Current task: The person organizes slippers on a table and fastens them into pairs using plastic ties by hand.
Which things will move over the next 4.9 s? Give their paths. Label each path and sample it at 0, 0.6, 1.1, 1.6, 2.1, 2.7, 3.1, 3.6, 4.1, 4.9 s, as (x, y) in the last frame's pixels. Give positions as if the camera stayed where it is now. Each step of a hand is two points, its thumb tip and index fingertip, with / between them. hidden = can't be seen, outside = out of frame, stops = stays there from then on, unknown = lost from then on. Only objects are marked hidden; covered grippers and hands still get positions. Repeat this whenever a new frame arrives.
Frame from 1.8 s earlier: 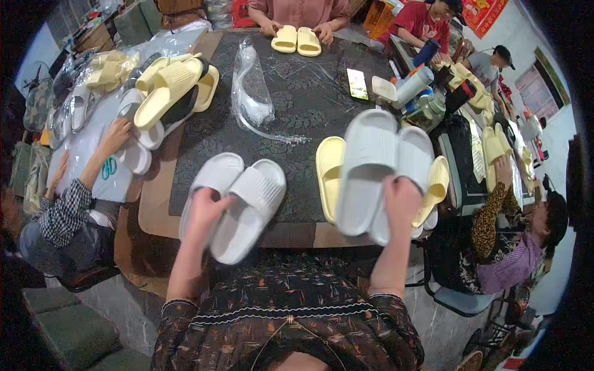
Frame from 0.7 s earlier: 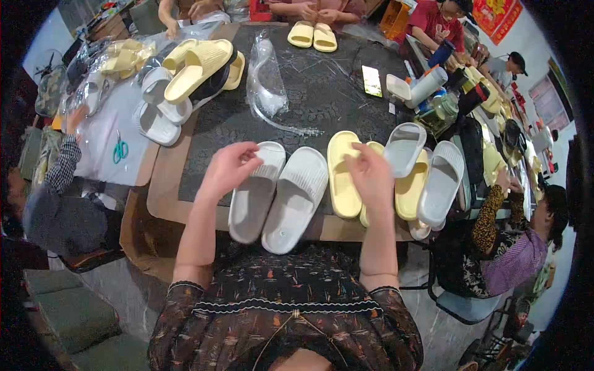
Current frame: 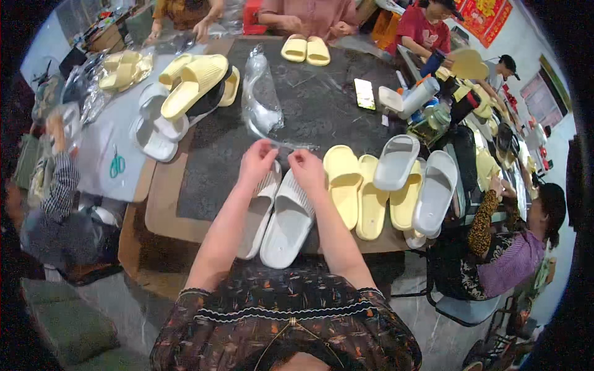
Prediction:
left hand: (272, 150)/(269, 145) (275, 157)/(274, 158) stops
right hand: (291, 156)/(293, 159) (284, 160)/(286, 158) (287, 160)/(289, 159) (289, 160)/(291, 161) (287, 162)/(289, 163) (415, 280)/(371, 262) (447, 346)/(426, 359) (453, 346)/(429, 357) (461, 341)/(430, 353) (477, 328)/(430, 342)

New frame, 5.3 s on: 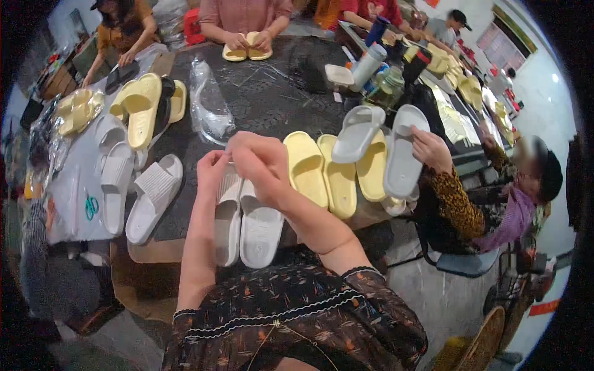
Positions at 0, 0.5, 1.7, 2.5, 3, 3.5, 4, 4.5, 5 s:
pair of light grey slippers: (244, 215) (244, 215) (252, 220) (245, 213) (373, 155) (379, 149) stops
pair of light grey slippers: (134, 193) (134, 193) (134, 193) (137, 194) (178, 212) (228, 207) (248, 215) stops
left hand: (228, 152)/(230, 153) (223, 153)/(224, 153) (210, 172)/(214, 169) (133, 189)/(122, 175) (163, 211)/(159, 201) (232, 198)/(223, 183) (257, 227)/(248, 199) (236, 207)/(233, 188) (251, 157)/(249, 155)
right hand: (238, 152)/(240, 170) (238, 160)/(237, 158) (243, 223)/(261, 213) (249, 225)/(261, 219) (376, 152)/(385, 155) (328, 170)/(339, 152) (263, 201)/(254, 178) (246, 168)/(249, 166) (254, 161)/(253, 158)

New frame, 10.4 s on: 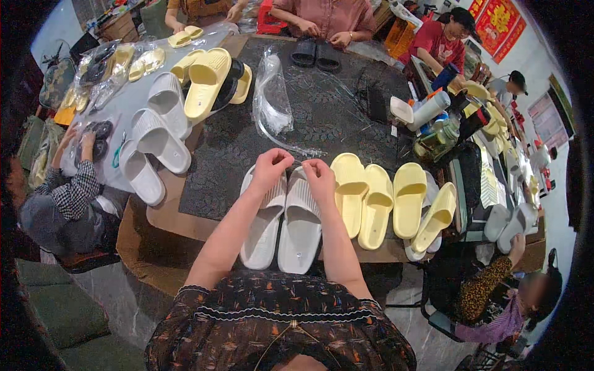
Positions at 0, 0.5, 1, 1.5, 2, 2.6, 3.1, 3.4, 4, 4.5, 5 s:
right hand: (304, 164)/(304, 164) (303, 166)/(303, 166) (304, 165)/(304, 165) (304, 164)/(303, 165) (302, 165)/(303, 167) (303, 165)/(303, 165) (306, 163)/(306, 164) (305, 164)/(305, 165) (304, 164)/(305, 165) (310, 162)/(312, 160) (287, 225)/(303, 222)

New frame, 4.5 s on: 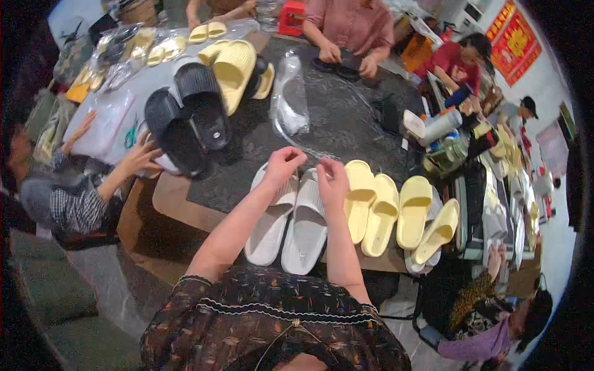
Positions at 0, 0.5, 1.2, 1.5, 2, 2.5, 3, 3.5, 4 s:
pair of light grey slippers: (288, 219) (288, 219) (288, 218) (289, 219) (331, 208) (427, 216) (502, 219) stops
pair of black slippers: (189, 119) (189, 119) (204, 116) (209, 107) (246, 134) (298, 200) (288, 209) (290, 218) (290, 218)
left hand: (304, 157)/(302, 157) (301, 151)/(301, 152) (230, 126)/(213, 106) (233, 110)/(214, 95) (259, 140)/(234, 122) (309, 222)/(291, 189) (306, 232)/(298, 192) (285, 187)/(276, 178) (295, 159)/(293, 157)
right hand: (322, 165)/(324, 163) (294, 224)/(308, 223) (286, 212)/(300, 218) (287, 213)/(300, 220) (318, 226)/(330, 225) (435, 209)/(440, 216) (338, 181)/(344, 176) (296, 164)/(304, 168) (309, 159)/(307, 161)

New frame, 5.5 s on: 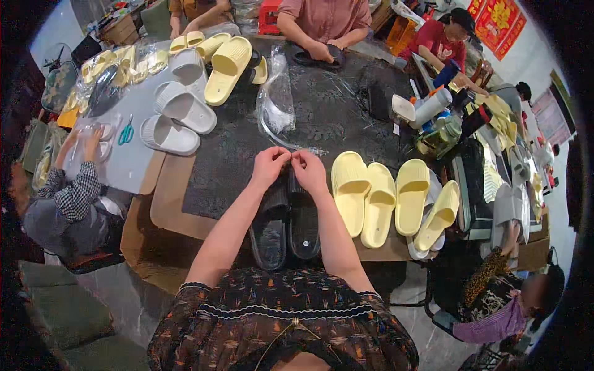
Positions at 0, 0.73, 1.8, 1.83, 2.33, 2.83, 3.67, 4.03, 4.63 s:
left hand: (288, 154)/(287, 154) (270, 141)/(273, 142) (288, 154)/(288, 154) stops

